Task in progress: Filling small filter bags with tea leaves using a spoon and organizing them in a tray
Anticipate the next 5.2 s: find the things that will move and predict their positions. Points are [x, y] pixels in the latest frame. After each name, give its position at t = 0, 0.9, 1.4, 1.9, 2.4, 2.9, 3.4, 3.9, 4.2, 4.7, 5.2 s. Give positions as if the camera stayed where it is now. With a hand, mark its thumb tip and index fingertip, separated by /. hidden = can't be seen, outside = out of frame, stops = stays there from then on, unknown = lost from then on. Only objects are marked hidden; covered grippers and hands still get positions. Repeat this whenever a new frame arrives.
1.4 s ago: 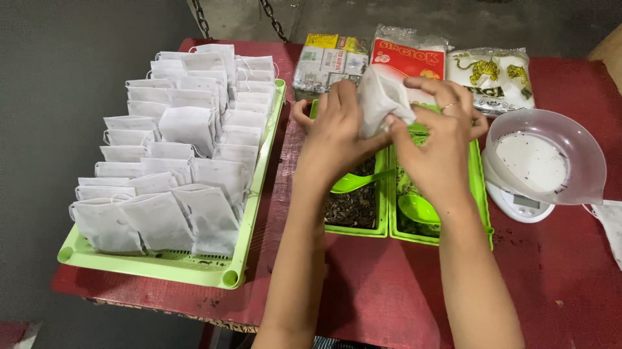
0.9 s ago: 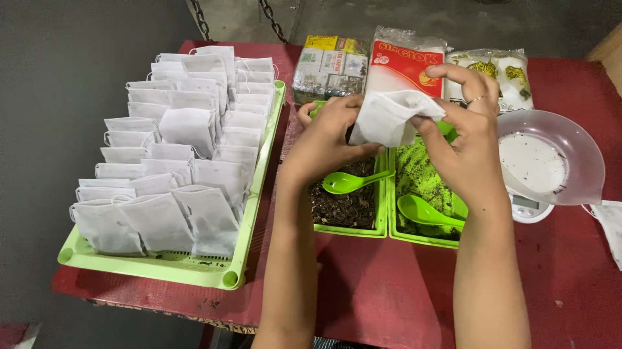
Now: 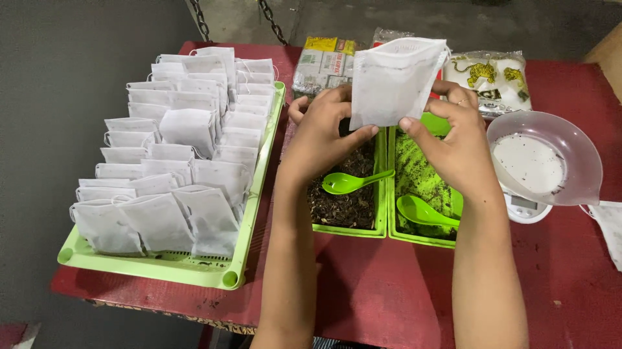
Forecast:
white drawstring filter bag: [394, 81] [386, 83] [409, 84] [424, 100] [408, 114] [398, 142] [395, 105] [383, 112] [382, 110] [384, 105] [393, 107]
left hand: [376, 130]/[370, 125] [386, 128]/[377, 105] [373, 128]/[369, 118] [378, 125]/[372, 105] [390, 153]/[380, 138] [380, 144]/[388, 131] [387, 153]/[377, 142] [370, 136]/[365, 124] [387, 141]/[371, 124] [374, 134]/[376, 103] [381, 139]/[380, 112]
right hand: [403, 120]/[406, 108] [405, 121]/[410, 113] [412, 110]/[410, 99] [410, 115]/[418, 92] [407, 118]/[419, 89] [399, 135]/[398, 107] [415, 100]/[410, 114] [400, 125]/[405, 120] [403, 123]/[401, 112] [405, 123]/[405, 118] [404, 124]/[400, 113]

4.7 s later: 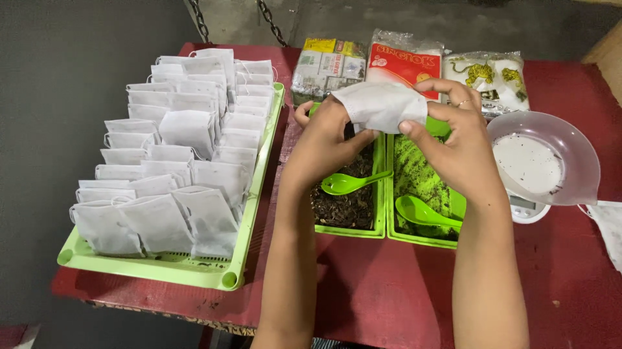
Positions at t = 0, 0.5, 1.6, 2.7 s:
white drawstring filter bag: [382, 106] [390, 107] [397, 143] [400, 148]
left hand: [372, 134]/[373, 103] [378, 139]/[378, 113] [392, 135]/[389, 122] [389, 139]/[386, 127]
right hand: [402, 123]/[403, 118] [402, 124]/[397, 113] [395, 128]/[398, 121] [389, 128]/[403, 125]

